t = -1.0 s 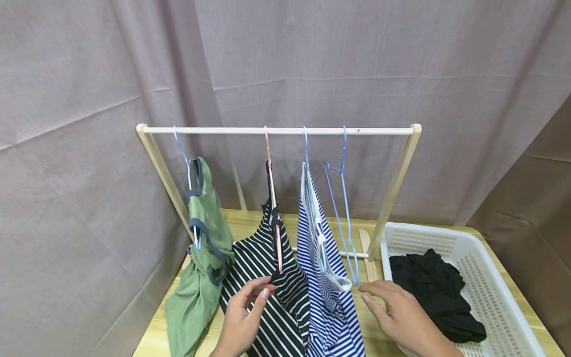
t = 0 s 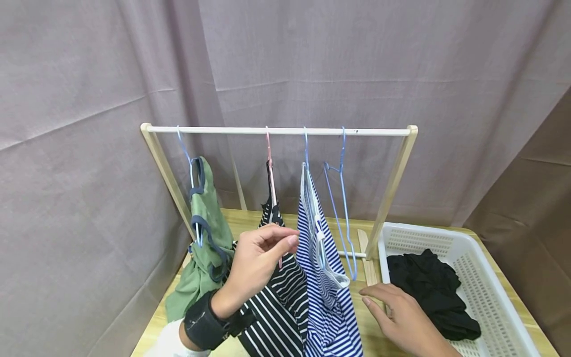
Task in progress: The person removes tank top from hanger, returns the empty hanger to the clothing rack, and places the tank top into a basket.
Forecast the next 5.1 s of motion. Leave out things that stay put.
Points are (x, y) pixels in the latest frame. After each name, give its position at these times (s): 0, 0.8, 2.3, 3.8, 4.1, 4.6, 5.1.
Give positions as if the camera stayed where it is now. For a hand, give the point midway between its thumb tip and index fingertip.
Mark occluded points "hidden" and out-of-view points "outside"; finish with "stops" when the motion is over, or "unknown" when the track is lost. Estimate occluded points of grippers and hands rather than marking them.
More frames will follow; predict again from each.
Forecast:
blue and white striped tank top: (326, 283) (326, 283) (327, 281) (337, 308) (339, 316) stops
light blue wire hanger: (313, 207) (313, 207) (320, 203) (322, 269) (324, 282) stops
left hand: (307, 235) (319, 194) (335, 199) (341, 277) (343, 291) (339, 290) (340, 286)
right hand: (369, 294) (366, 296) (368, 303) (367, 304) (366, 305) (365, 307) (356, 307)

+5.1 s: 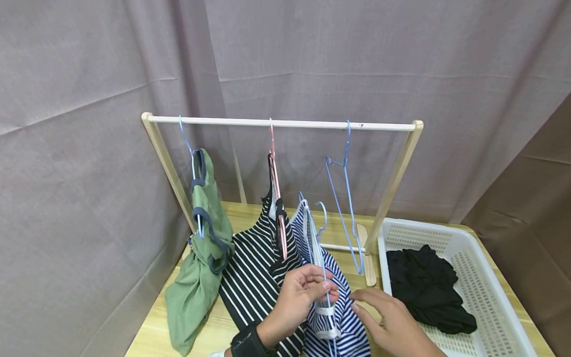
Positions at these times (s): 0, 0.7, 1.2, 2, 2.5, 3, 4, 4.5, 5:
blue and white striped tank top: (339, 307) (325, 304) (326, 305) (332, 301) (332, 300) (333, 293) (329, 312) (329, 308) (329, 303)
light blue wire hanger: (324, 275) (324, 270) (326, 270) (322, 265) (321, 264) (316, 274) (310, 280) stops
left hand: (342, 280) (343, 274) (344, 273) (341, 266) (338, 261) (333, 272) (327, 282) (326, 286) (329, 289)
right hand: (357, 301) (342, 313) (344, 313) (348, 328) (350, 338) (341, 318) (325, 254) (321, 242) (324, 235)

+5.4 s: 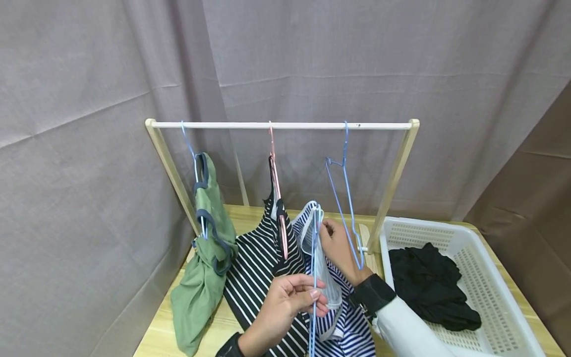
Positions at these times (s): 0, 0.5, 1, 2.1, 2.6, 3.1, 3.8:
blue and white striped tank top: (333, 296) (333, 287) (332, 296) (321, 302) (324, 309) (322, 305) (320, 301)
light blue wire hanger: (315, 283) (314, 281) (308, 279) (301, 272) (305, 261) (310, 232) (309, 194)
left hand: (332, 289) (332, 293) (326, 289) (319, 281) (323, 268) (328, 238) (325, 183)
right hand: (327, 225) (330, 217) (326, 234) (331, 287) (328, 288) unknown

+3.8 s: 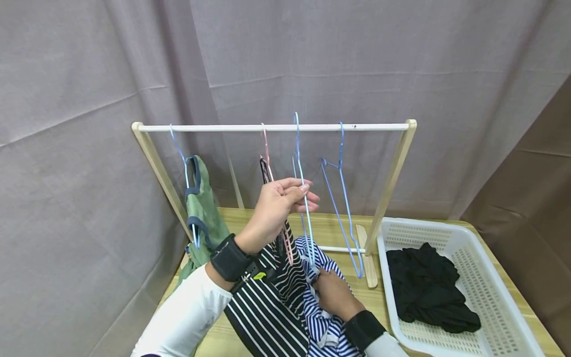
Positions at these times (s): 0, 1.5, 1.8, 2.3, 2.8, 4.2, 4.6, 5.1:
blue and white striped tank top: (318, 305) (317, 305) (317, 305) (317, 306) (316, 303) (316, 302) (316, 300) (326, 294)
left hand: (320, 186) (312, 190) (314, 207) (312, 270) (293, 290) (284, 290) stops
right hand: (331, 295) (329, 296) (329, 296) (325, 293) (324, 293) (327, 295) (329, 295) (343, 277)

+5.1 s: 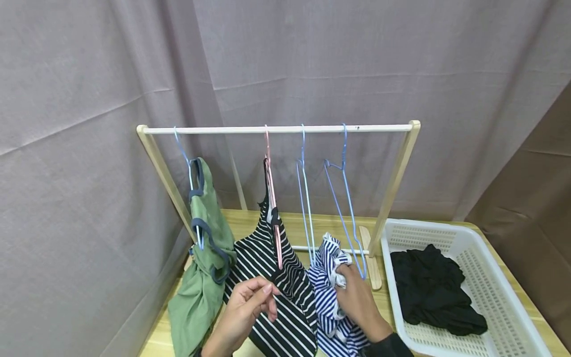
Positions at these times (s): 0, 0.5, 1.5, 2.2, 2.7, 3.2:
blue and white striped tank top: (329, 296) (356, 275) (389, 268) (432, 268) (447, 272) (438, 286)
right hand: (347, 279) (379, 268) (414, 261) (464, 260) (475, 262) (465, 265)

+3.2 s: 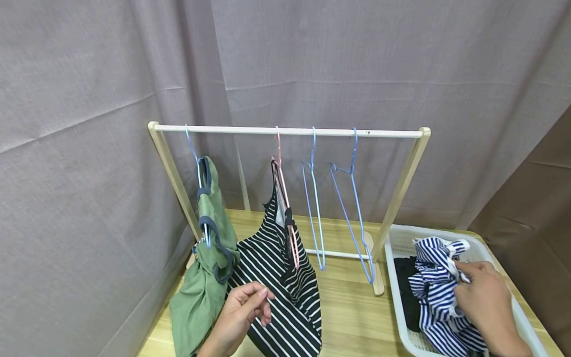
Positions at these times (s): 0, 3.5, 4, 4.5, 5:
blue and white striped tank top: (442, 293) hidden (431, 310) (425, 304) (440, 297)

